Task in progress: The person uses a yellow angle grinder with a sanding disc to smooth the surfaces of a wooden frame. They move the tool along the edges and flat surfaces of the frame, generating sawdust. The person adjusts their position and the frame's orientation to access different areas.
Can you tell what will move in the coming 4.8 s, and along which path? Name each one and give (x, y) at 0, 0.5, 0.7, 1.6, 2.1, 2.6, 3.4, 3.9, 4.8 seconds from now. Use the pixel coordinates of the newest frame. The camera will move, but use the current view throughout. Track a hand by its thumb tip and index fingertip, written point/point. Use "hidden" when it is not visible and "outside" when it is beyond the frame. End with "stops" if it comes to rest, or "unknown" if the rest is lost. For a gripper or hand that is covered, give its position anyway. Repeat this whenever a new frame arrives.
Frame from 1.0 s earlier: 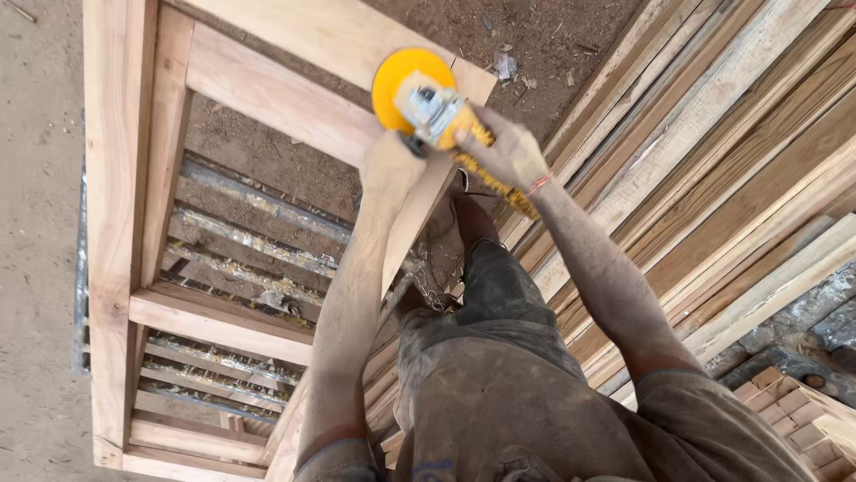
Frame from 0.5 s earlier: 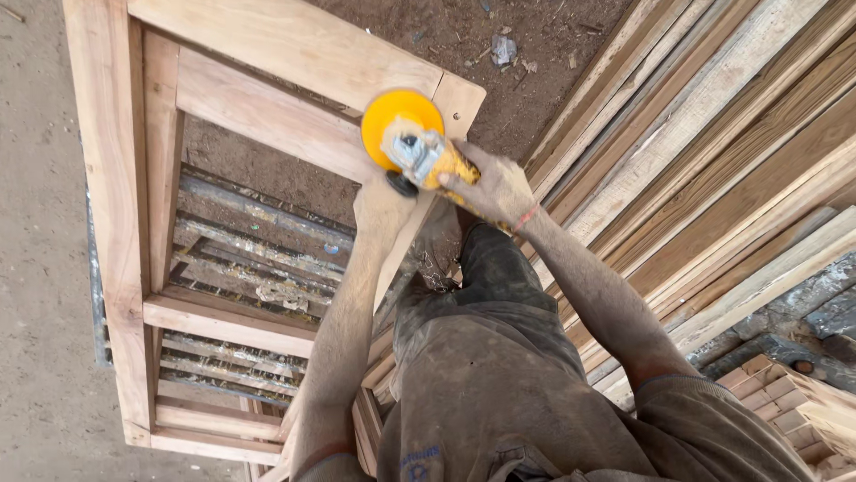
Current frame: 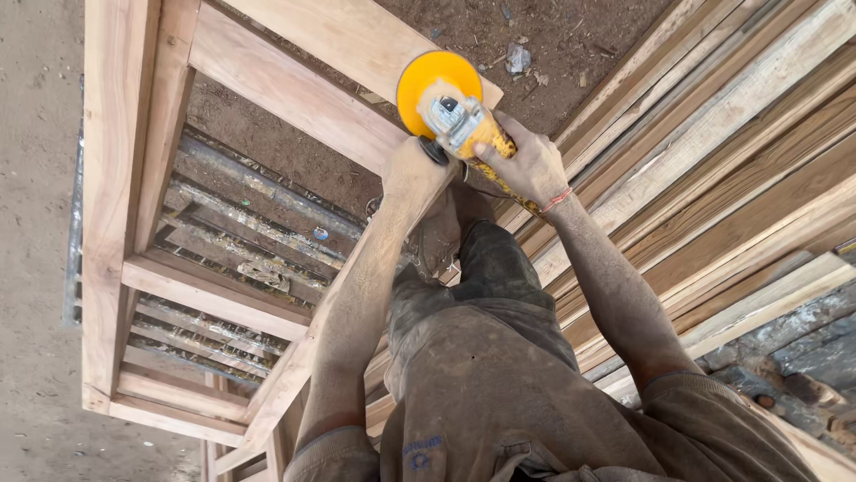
yellow angle grinder: (463, 125) (465, 120) (446, 95) outside outside outside outside outside outside
left hand: (452, 157)/(430, 164) (437, 153)/(428, 152) (421, 133)/(412, 131) (282, 18)/(274, 16) (301, 24)/(297, 30) (255, 4)/(251, 5) outside (226, 10)/(232, 29) outside
right hand: (472, 152)/(495, 118) (475, 144)/(498, 112) (454, 117)/(474, 87) outside outside outside outside outside outside

